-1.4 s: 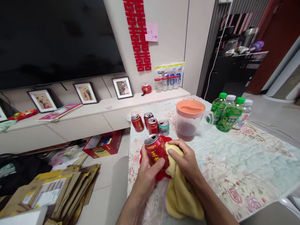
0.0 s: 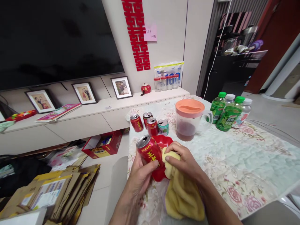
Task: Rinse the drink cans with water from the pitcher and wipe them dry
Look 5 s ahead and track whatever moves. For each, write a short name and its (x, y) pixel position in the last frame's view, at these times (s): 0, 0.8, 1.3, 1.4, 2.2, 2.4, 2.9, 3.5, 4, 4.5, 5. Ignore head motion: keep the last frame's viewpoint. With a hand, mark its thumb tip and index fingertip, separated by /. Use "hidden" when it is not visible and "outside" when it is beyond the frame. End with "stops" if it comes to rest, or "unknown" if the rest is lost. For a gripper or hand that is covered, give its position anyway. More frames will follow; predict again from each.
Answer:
red drink can with yellow lettering: (150, 152) (160, 157) (159, 156) (158, 156) (151, 150) (153, 151) (160, 156) (150, 151) (153, 152) (160, 156) (155, 153)
left hand: (160, 159)/(151, 143) (173, 163)/(156, 144) unknown
right hand: (166, 156)/(166, 156) (170, 151)/(171, 150) (164, 158)/(163, 156) (168, 153)/(168, 151) (164, 153)/(165, 151) (165, 152)/(166, 151) (171, 152)/(173, 148) (162, 162)/(163, 159) (164, 156)/(167, 153) (170, 149)/(173, 148) (162, 158)/(163, 156)

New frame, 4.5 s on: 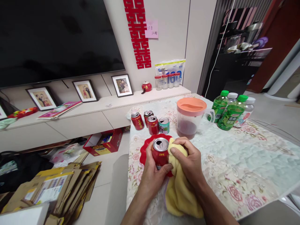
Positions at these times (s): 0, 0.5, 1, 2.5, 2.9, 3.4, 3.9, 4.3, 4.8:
red drink can with yellow lettering: (161, 154) (156, 152) (149, 148) (162, 151) (164, 149) (163, 144) (159, 128) (162, 134) (161, 133)
yellow cloth: (180, 186) (180, 189) (181, 191) (180, 186) (179, 185) (179, 180) (176, 158) (178, 160) (177, 161)
left hand: (172, 161)/(155, 140) (167, 160)/(154, 141) (159, 157)/(149, 140) (168, 155)/(154, 140) (168, 154)/(157, 140) (170, 151)/(157, 135) (166, 134)/(155, 119) (165, 137)/(158, 126) (165, 136)/(156, 127)
right hand: (171, 148)/(174, 146) (163, 156)/(164, 154) (161, 163)/(162, 161) (172, 152)/(173, 149) (174, 150)/(175, 147) (174, 145)/(173, 141) (169, 122)/(169, 120) (171, 127)/(172, 126) (169, 131)/(168, 129)

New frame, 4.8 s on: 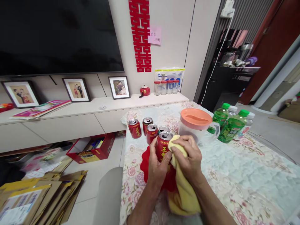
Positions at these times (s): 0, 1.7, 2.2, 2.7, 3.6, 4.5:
red drink can with yellow lettering: (164, 146) (168, 151) (158, 147) (166, 150) hidden (164, 150)
left hand: (168, 150)/(157, 138) (174, 154)/(162, 140) (156, 146)/(155, 140) (170, 152)/(161, 141) unknown
right hand: (174, 146)/(173, 143) (180, 143)/(182, 142) (168, 157)/(169, 155) (178, 146)/(181, 144) (176, 145)/(178, 145) (173, 149)/(174, 149)

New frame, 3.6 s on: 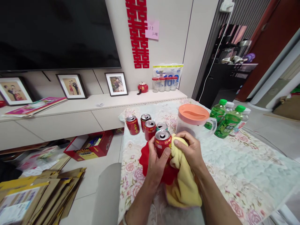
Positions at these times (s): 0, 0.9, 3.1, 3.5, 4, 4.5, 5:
right hand: (174, 140)/(176, 140) (170, 144)/(171, 144) (171, 145)/(174, 144) (175, 141)/(177, 141) (168, 152)/(170, 151) (173, 143)/(175, 143) (172, 145)/(175, 145)

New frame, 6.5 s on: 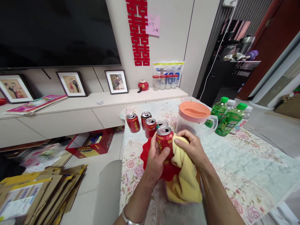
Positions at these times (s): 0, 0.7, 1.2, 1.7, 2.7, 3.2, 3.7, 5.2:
red drink can with yellow lettering: (165, 142) (162, 141) (166, 143) (158, 140) (165, 144) (161, 141) (163, 141) (165, 144)
left hand: (169, 147)/(159, 130) (167, 144)/(162, 136) (173, 149)/(163, 136) (163, 143)/(157, 134) (175, 150)/(160, 133) (163, 143)/(158, 133) (167, 145)/(157, 132) (174, 149)/(163, 136)
right hand: (174, 139)/(177, 139) (172, 144)/(174, 143) (175, 139)/(178, 138) (168, 151)/(171, 149) (174, 140)/(178, 140) (170, 148)/(172, 146) (171, 146)/(175, 144) (175, 141)/(178, 141)

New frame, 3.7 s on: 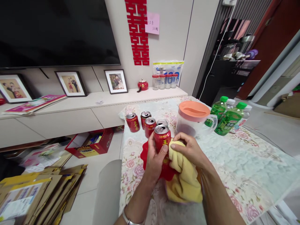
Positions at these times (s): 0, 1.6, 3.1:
left hand: (167, 144)/(157, 131) (174, 148)/(163, 136) (168, 146)/(160, 135)

